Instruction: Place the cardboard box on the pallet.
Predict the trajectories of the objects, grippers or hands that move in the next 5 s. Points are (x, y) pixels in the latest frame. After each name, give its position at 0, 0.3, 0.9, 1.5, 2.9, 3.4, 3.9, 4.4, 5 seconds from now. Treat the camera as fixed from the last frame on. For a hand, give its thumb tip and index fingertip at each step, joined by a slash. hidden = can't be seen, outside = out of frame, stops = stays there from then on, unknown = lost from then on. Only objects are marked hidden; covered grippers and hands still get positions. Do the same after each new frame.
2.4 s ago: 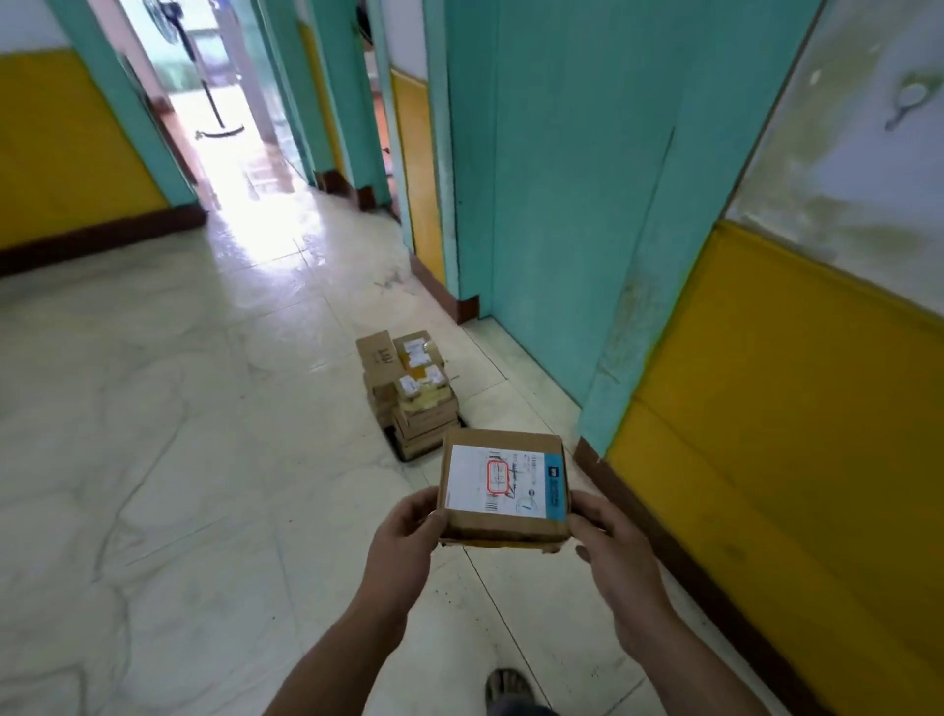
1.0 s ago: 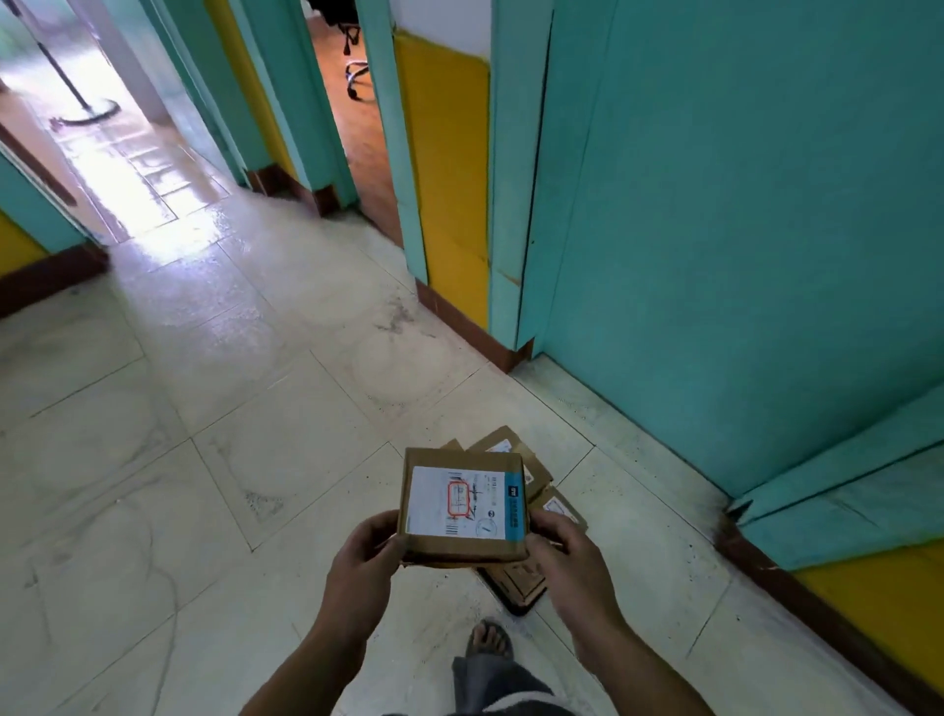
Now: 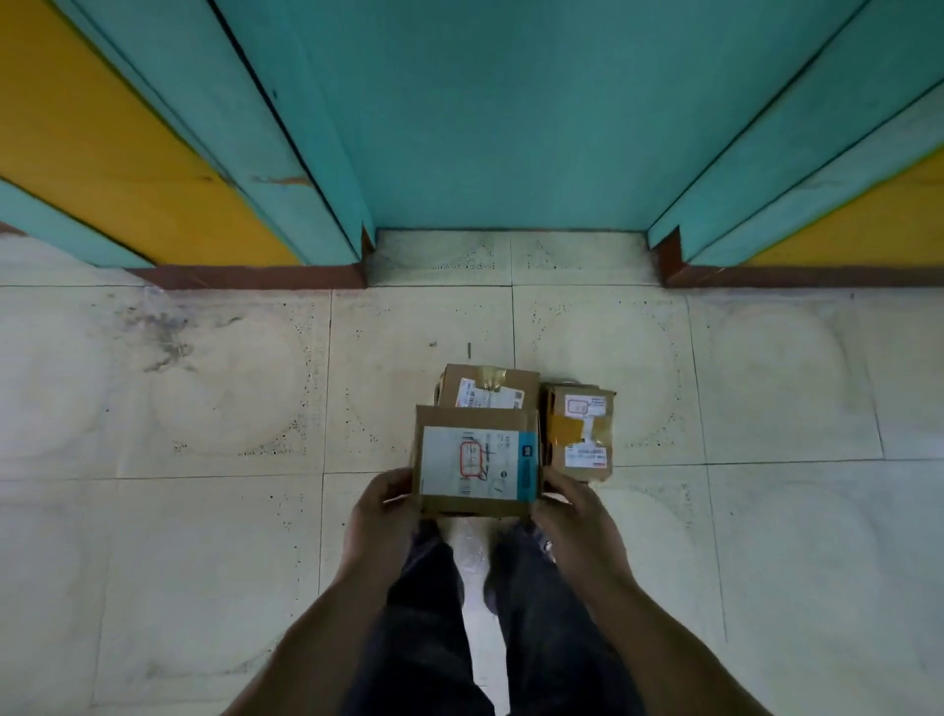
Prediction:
cardboard box with white and blue label: (476, 461) (496, 419) (510, 401) (508, 411) hidden hidden hidden hidden hidden
left hand: (424, 495)/(427, 472) (452, 443)/(456, 426) (471, 415)/(470, 402) (472, 427)/(467, 413) outside unknown
right hand: (533, 492)/(521, 479) (535, 446)/(526, 439) (539, 430)/(534, 419) (540, 440)/(533, 431) outside unknown

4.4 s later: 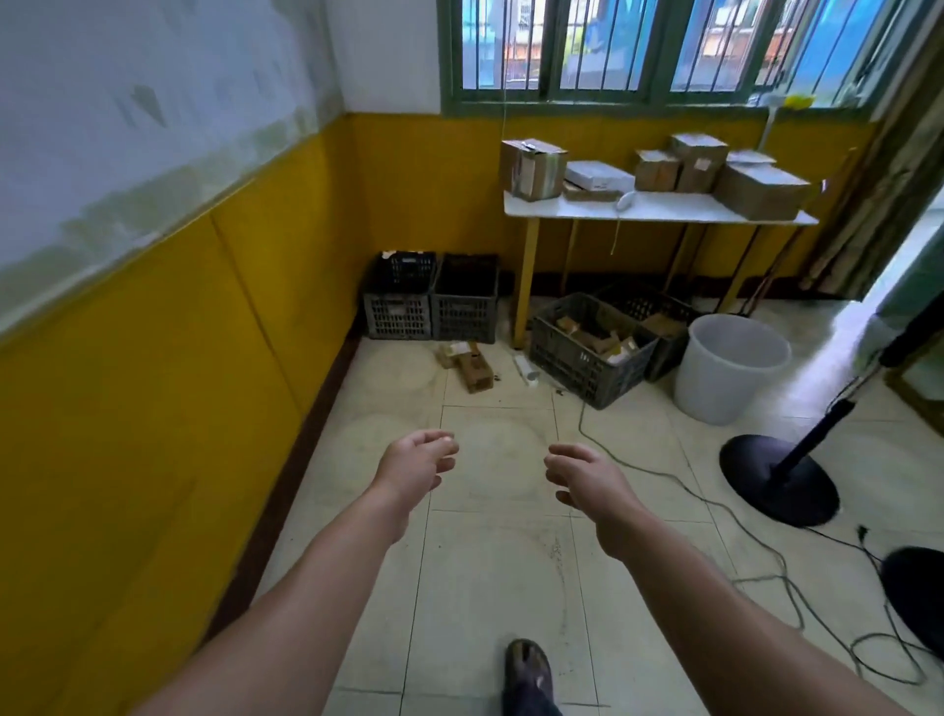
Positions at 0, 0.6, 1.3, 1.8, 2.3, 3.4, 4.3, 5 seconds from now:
cardboard box with bottle print and torn hole: (474, 371) (474, 371) (474, 371) (474, 371) (474, 371) (465, 330) (429, 222) (405, 214)
left hand: (449, 440)/(456, 437) (452, 295)/(456, 296) (447, 253)/(450, 253) (452, 275)/(454, 275) (456, 341)/(458, 344) (457, 324)/(456, 325) (419, 211)/(412, 213) (412, 203)/(397, 206)
right hand: (546, 459)/(545, 446) (505, 304)/(504, 305) (493, 260)/(493, 263) (486, 278)/(486, 283) (484, 347)/(486, 352) (472, 317)/(467, 318) (439, 203)/(437, 203) (425, 194)/(419, 191)

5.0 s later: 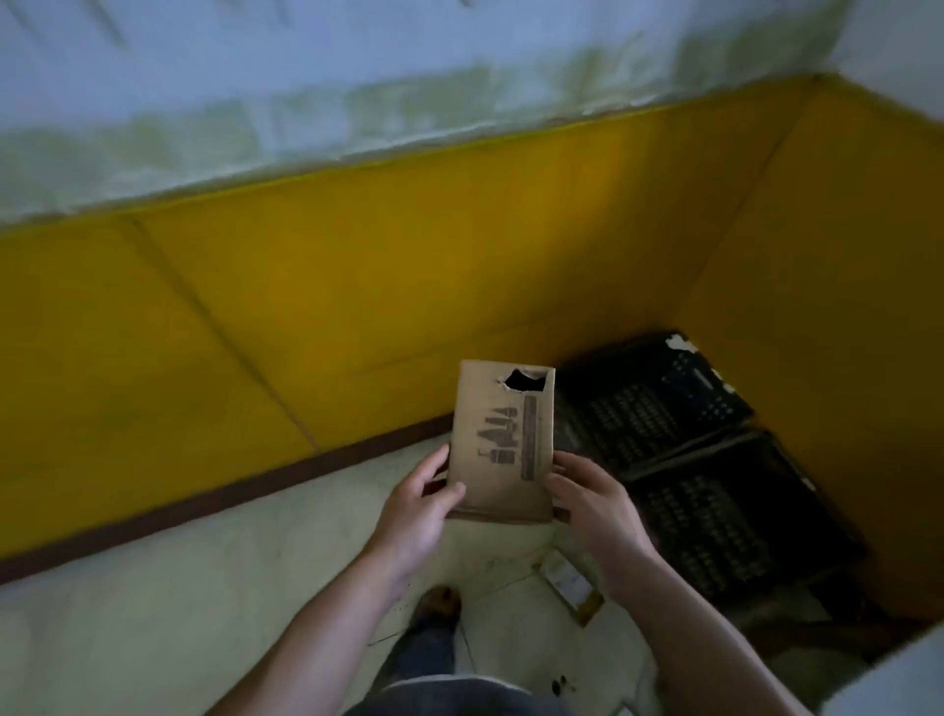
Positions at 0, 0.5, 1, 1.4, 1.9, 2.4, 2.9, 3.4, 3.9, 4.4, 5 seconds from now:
cardboard box with bottle print and torn hole: (503, 440) (221, 621) outside outside hidden hidden hidden hidden hidden hidden outside
left hand: (463, 473)/(450, 435) outside/(153, 664) outside unknown
right hand: (547, 471)/(537, 453) (276, 619)/(255, 605) outside outside outside unknown

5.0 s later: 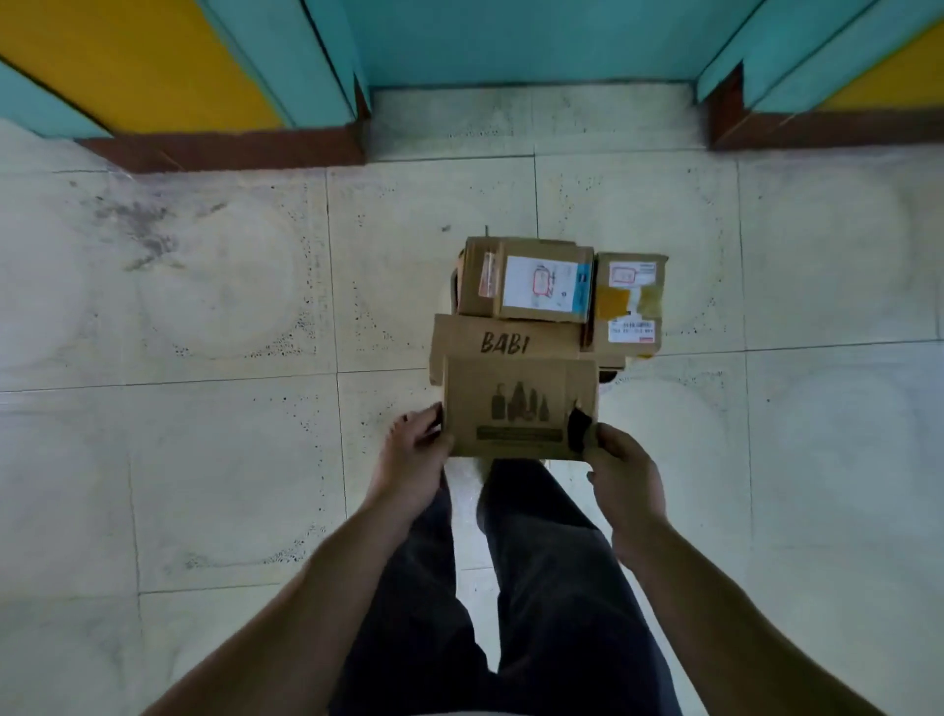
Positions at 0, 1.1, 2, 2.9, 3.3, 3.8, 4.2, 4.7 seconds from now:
cardboard box with bottle print and torn hole: (519, 407) (534, 352) (582, 441) hidden hidden hidden hidden hidden
left hand: (462, 427)/(465, 400) (483, 374)/(483, 355) (522, 369)/(533, 349) unknown
right hand: (586, 424)/(576, 421) (586, 384)/(576, 374) (721, 477)/(719, 439) unknown

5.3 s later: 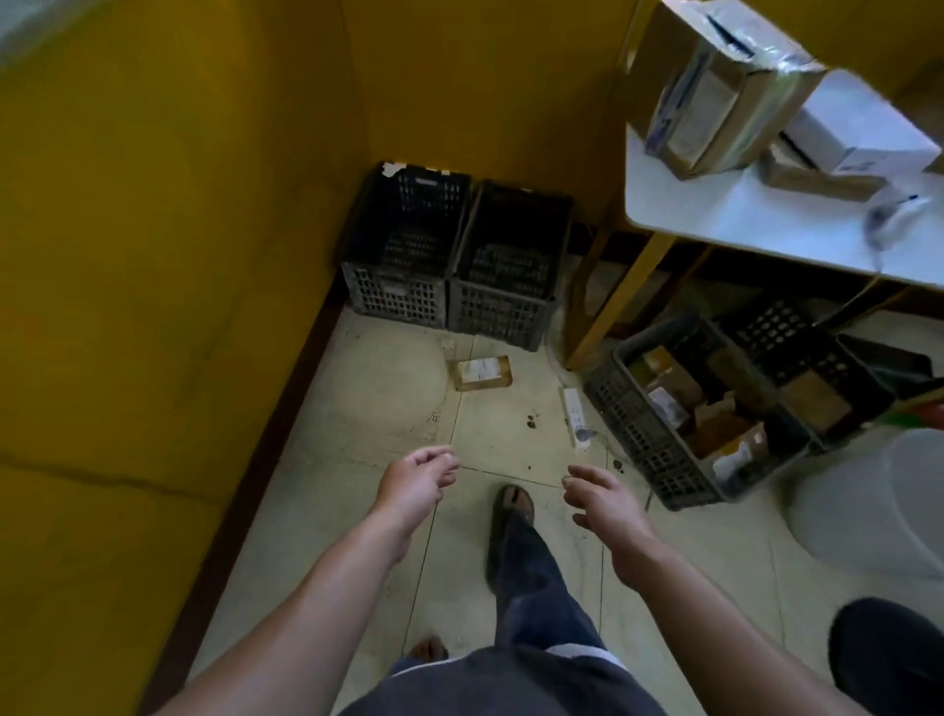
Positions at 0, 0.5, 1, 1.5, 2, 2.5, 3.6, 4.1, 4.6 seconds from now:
small cardboard box with white label and yellow tape: (481, 372) (481, 372) (481, 372) (481, 372) (482, 373) (470, 325) (413, 145) (362, 201) (369, 421)
left hand: (448, 455)/(454, 446) (444, 343)/(449, 339) (441, 339)/(442, 341) (460, 371)/(450, 373) (461, 374)/(463, 371) (445, 327)/(444, 321) (364, 150)/(350, 142) (349, 234)/(321, 229) (430, 506)/(388, 514)
right hand: (565, 480)/(565, 463) (530, 342)/(530, 341) (508, 340)/(509, 342) (499, 361)/(509, 362) (498, 364)/(499, 372) (492, 313)/(492, 311) (464, 115)/(456, 105) (409, 148)/(392, 138) (382, 317)/(361, 318)

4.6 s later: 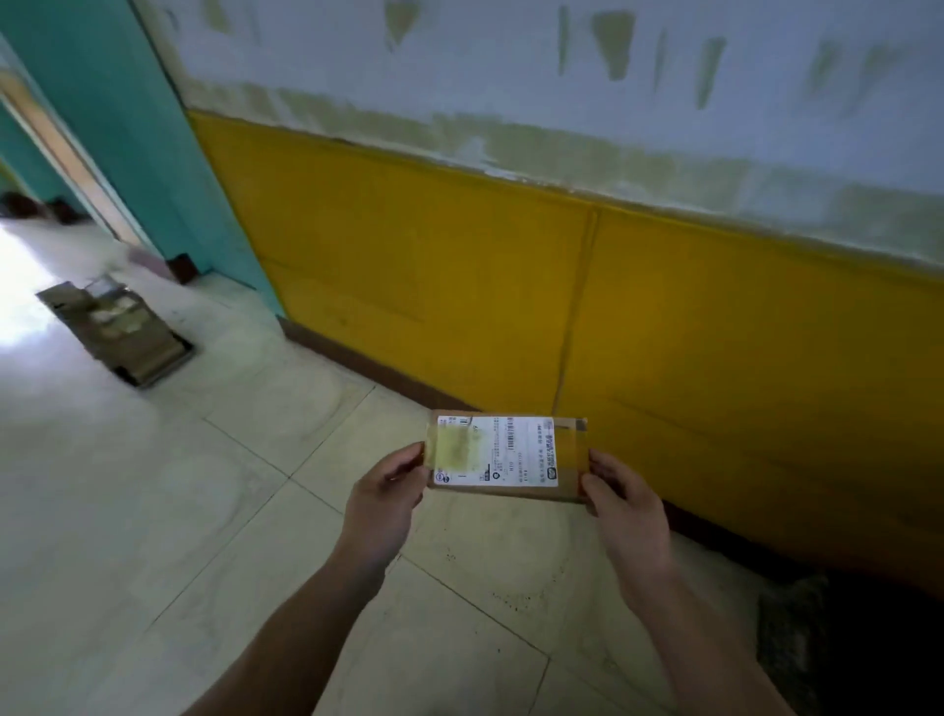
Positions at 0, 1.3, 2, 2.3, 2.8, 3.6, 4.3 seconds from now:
small cardboard box with white label and yellow tape: (506, 455) outside outside outside outside (42, 273) (60, 278)
left hand: (423, 468)/(430, 442) outside outside outside outside (31, 294)/(38, 296) (48, 297)/(51, 300)
right hand: (589, 470)/(583, 448) outside outside outside outside (82, 270)/(86, 272) (92, 273)/(93, 277)

